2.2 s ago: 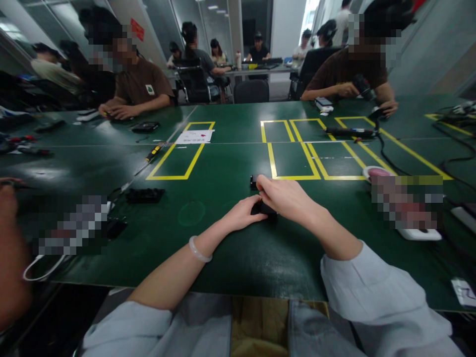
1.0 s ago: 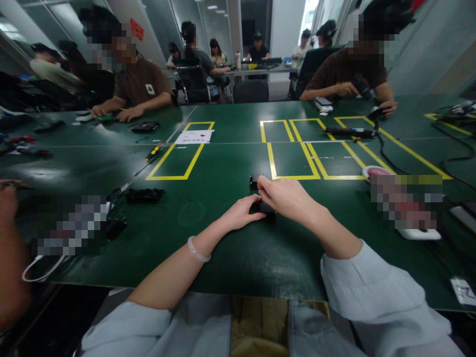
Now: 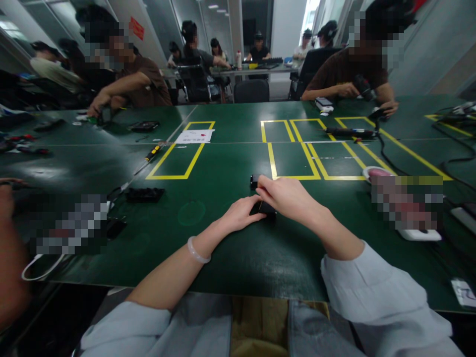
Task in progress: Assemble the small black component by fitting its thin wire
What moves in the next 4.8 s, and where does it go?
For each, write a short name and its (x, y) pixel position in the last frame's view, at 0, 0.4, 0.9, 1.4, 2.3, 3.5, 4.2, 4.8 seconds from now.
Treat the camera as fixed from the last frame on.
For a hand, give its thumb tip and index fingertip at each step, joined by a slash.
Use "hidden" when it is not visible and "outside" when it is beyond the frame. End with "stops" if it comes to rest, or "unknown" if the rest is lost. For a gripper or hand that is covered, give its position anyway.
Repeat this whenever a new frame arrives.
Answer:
right hand: (258, 190)/(261, 189) (258, 190)/(262, 190) (258, 193)/(262, 192) (259, 195)/(259, 193) (260, 197)/(258, 194) (261, 197)/(257, 191) (263, 194)/(261, 193) (287, 175)/(287, 176)

